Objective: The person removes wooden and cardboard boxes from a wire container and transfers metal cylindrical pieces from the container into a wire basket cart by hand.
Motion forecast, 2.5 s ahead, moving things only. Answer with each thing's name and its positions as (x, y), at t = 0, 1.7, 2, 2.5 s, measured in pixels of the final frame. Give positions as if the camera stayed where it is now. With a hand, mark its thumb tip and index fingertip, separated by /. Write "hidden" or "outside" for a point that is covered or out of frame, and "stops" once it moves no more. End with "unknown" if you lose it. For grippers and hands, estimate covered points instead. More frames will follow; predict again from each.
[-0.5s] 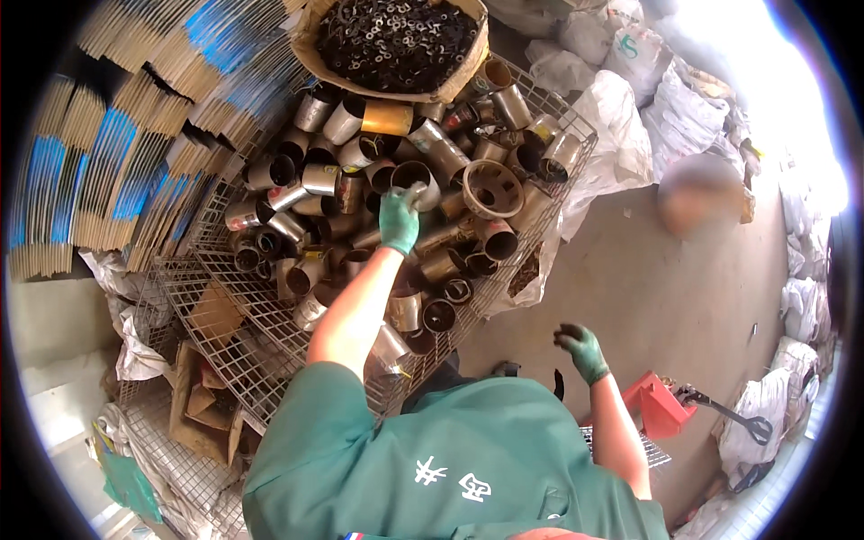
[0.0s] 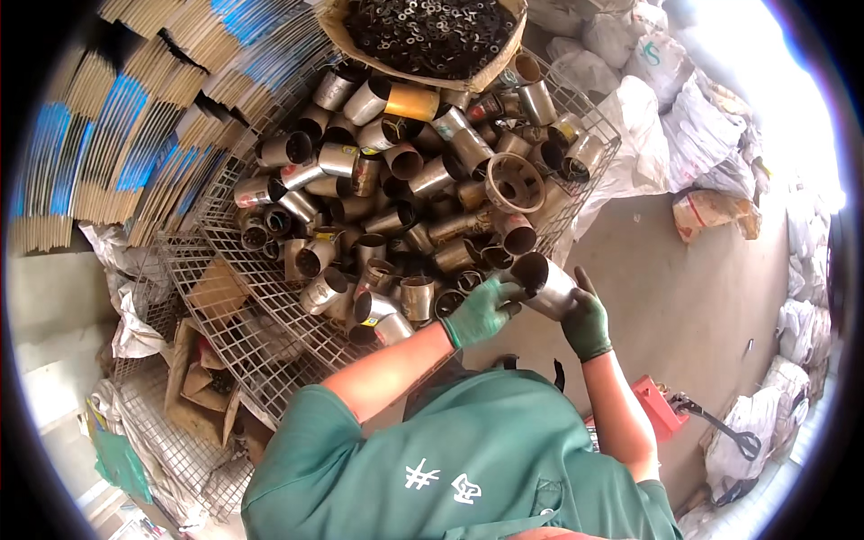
silver metal cylinder: (545, 285) (595, 357) (604, 441) hidden
left hand: (514, 301)/(524, 290) (590, 361)/(591, 345) (581, 345)/(579, 334) (471, 350)/(470, 338)
right hand: (580, 290)/(574, 268) (607, 362)/(603, 346) (600, 449)/(599, 449) (576, 462)/(571, 459)

